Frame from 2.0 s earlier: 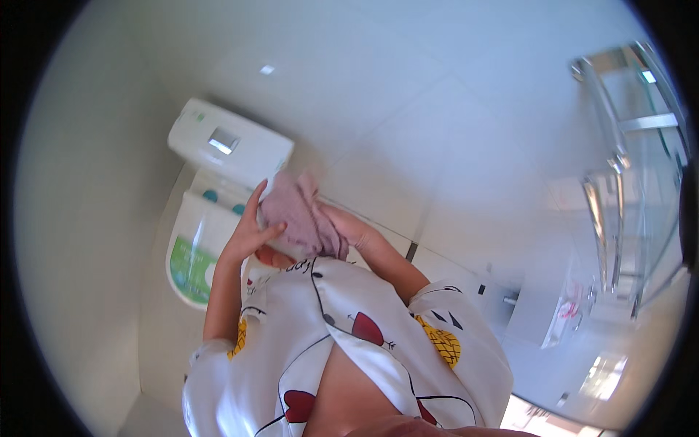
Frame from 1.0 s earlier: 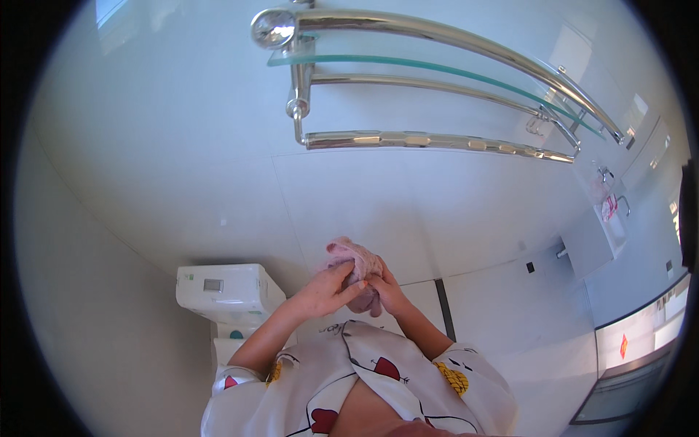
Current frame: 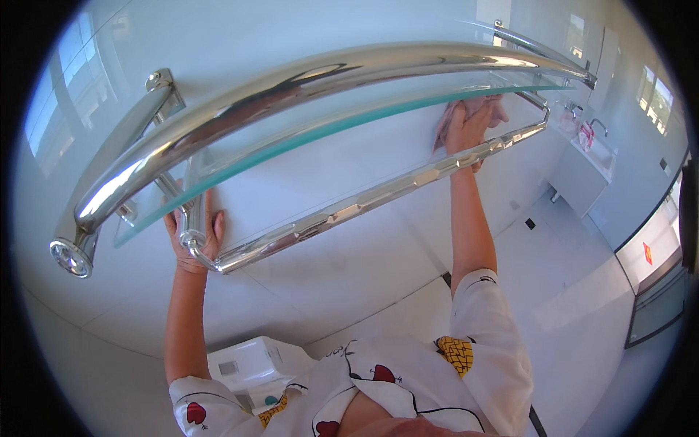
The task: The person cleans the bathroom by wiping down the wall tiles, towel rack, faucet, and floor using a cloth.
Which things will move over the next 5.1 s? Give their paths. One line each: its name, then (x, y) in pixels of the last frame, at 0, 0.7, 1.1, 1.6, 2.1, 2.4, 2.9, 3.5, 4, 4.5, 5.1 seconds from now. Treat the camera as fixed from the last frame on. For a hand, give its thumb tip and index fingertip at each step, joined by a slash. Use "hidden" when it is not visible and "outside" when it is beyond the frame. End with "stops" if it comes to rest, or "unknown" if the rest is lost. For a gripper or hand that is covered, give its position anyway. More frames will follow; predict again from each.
pink cleaning cloth: (470, 118) (440, 126) (474, 123) (480, 120) (484, 134) (485, 119) (467, 119) (447, 131) (366, 155) (281, 211) (493, 128)
left hand: (217, 209)/(206, 178) (224, 203)/(214, 173) (226, 203)/(218, 174) (217, 204)/(205, 175) (213, 206)/(200, 178) (211, 209)/(199, 181) (220, 208)/(208, 178) (234, 204)/(224, 175) (232, 202)/(224, 170) (238, 238)/(225, 209) (217, 229)/(186, 209)
right hand: (460, 99)/(484, 95) (426, 108)/(461, 106) (482, 106)/(488, 106) (488, 119)/(490, 109) (485, 129)/(488, 123) (460, 104)/(483, 93) (442, 83)/(466, 72) (403, 60)/(433, 45) (299, 152)/(310, 116) (239, 244)/(225, 221) (484, 111)/(497, 110)

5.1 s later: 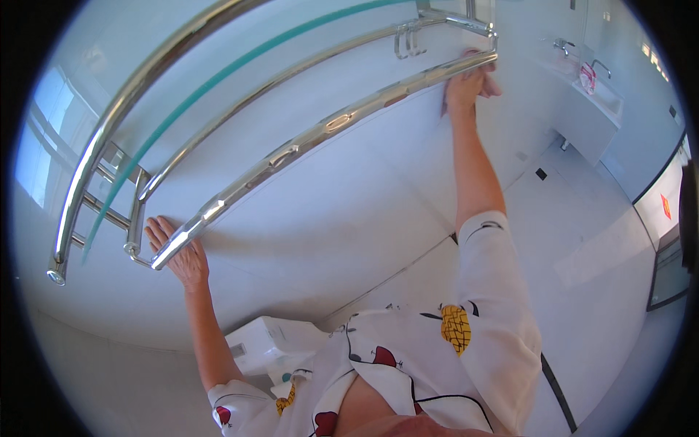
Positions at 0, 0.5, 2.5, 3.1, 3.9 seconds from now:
pink cleaning cloth: (472, 81) (464, 97) (566, 50) outside outside
left hand: (189, 224)/(159, 213) (194, 203)/(169, 185) (247, 181)/(243, 159) stops
right hand: (458, 63)/(476, 61) (445, 86)/(452, 85) (582, 23)/(574, 18) unknown

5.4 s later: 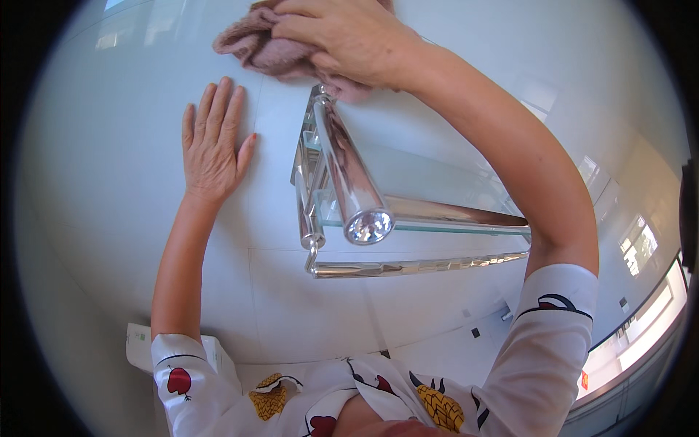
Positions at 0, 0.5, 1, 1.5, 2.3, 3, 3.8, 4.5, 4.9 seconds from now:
pink cleaning cloth: (286, 46) (539, 131) (568, 137) (546, 81) outside (550, 162) (491, 226) (322, 253) (258, 259)
right hand: (319, 49)/(292, 28) (545, 127)/(544, 106) (565, 116)/(570, 118) (545, 58)/(550, 63) outside (549, 153)/(557, 147) (478, 221)/(482, 218) (300, 254)/(305, 233) (237, 276)/(227, 254)

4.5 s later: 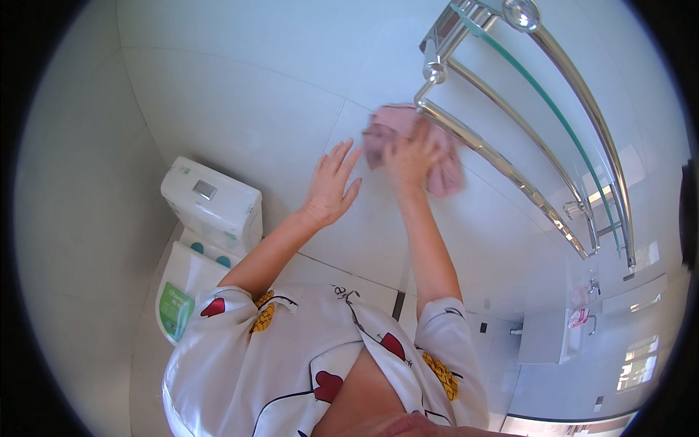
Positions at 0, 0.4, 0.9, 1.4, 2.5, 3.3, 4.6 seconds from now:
pink cleaning cloth: (413, 146) (352, 120) (397, 150) (522, 229) (359, 140) (405, 195) (366, 208)
left hand: (356, 176)/(359, 144) (340, 134)/(328, 105) (422, 166)/(411, 134) (523, 245)/(527, 240) (371, 152)/(376, 138) (388, 178)/(377, 174) (372, 192)/(347, 193)
right hand: (392, 138)/(406, 120) (323, 128)/(324, 105) (432, 215)/(440, 200) (452, 323)/(455, 317) (419, 310)/(417, 304) (448, 269)/(447, 261) (403, 223)/(398, 210)

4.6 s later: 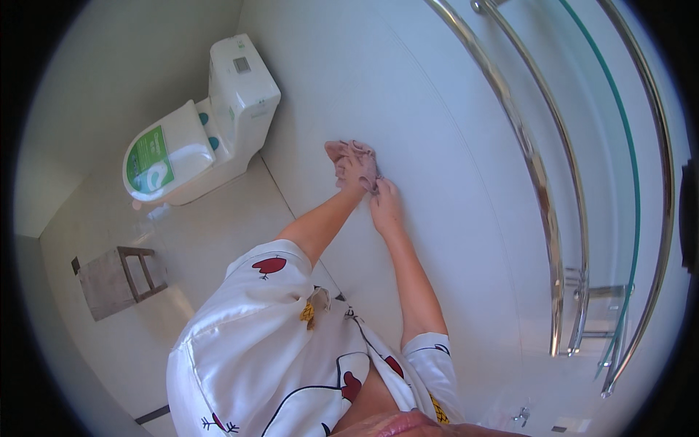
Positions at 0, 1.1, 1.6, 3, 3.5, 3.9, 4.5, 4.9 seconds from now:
pink cleaning cloth: (354, 164) (447, 298) (424, 306) (173, 184) (106, 243) (136, 324) (156, 266) (199, 317)
left hand: (370, 152)/(348, 140) (445, 296)/(449, 289) (437, 308)/(445, 289) (363, 406)/(375, 398) outside/(378, 425) outside outside outside/(479, 435)
right hand: (375, 192)/(379, 177) (462, 342)/(473, 332) (450, 325)/(445, 306) (159, 200)/(160, 218) (42, 268)/(56, 269) (54, 326)/(67, 322) (68, 307)/(85, 308) (113, 365)/(132, 363)

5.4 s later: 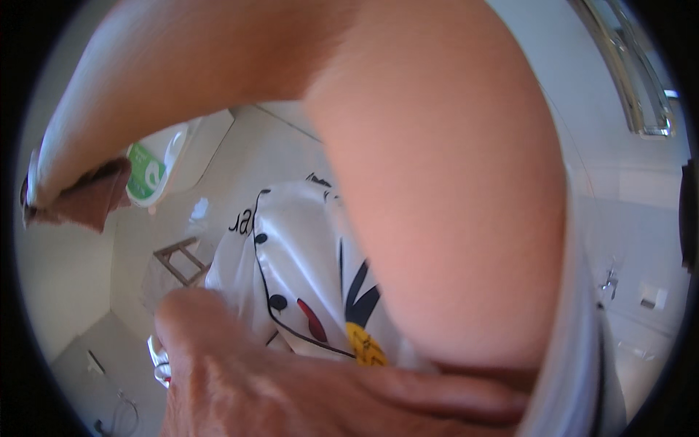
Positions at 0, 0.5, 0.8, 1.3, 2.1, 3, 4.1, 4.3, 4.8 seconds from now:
pink cleaning cloth: (85, 199) (91, 177) (129, 116) outside outside (216, 4) (209, 1) (262, 29) (249, 20)
left hand: (466, 411)/(499, 364) (323, 434)/(444, 366) (183, 198)/(213, 141) (149, 146)/(166, 131) (174, 108)/(187, 102) (182, 119)/(193, 117) (179, 116)/(191, 116) (174, 116)/(186, 115) (182, 109)/(194, 110)
right hand: (39, 219)/(50, 223) (49, 185)/(57, 194) (107, 97)/(108, 101) outside outside (222, 4)/(216, 3) (218, 6)/(212, 4) (261, 25)/(256, 23) (251, 8)/(246, 8)

